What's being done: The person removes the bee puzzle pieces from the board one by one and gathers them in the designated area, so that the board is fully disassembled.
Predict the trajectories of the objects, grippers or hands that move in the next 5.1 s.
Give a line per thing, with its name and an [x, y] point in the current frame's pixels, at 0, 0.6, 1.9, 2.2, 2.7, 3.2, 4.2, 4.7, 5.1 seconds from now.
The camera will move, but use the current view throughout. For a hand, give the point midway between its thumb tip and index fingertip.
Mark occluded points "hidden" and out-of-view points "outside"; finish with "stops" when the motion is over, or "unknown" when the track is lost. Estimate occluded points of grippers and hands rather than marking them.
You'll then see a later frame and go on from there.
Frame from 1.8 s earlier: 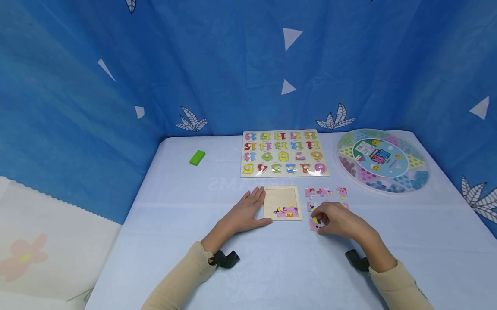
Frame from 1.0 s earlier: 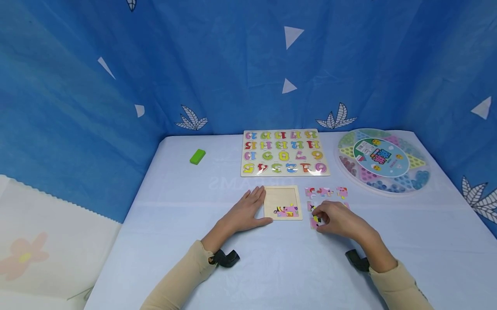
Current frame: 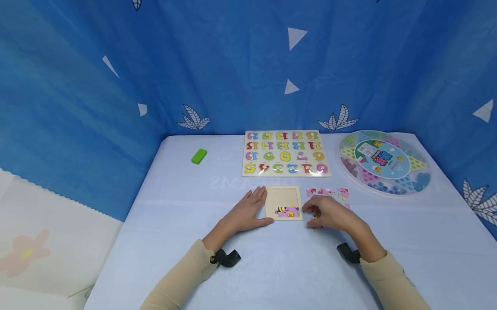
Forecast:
pink bee puzzle edge piece with stripes: [282, 212] [282, 212] [282, 211] [282, 211] [282, 211] [283, 211] [284, 211] [293, 213] [307, 217]
right hand: [306, 220] [287, 215] [282, 217] [282, 217] [282, 217] [283, 217] [285, 216] [294, 219] [307, 222]

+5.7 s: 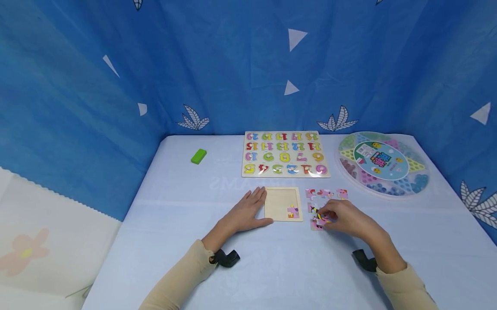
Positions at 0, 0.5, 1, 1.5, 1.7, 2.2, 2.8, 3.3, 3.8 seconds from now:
right hand: [322, 224] [330, 227] [333, 229] [332, 229] [332, 229] [328, 221] [291, 212] stops

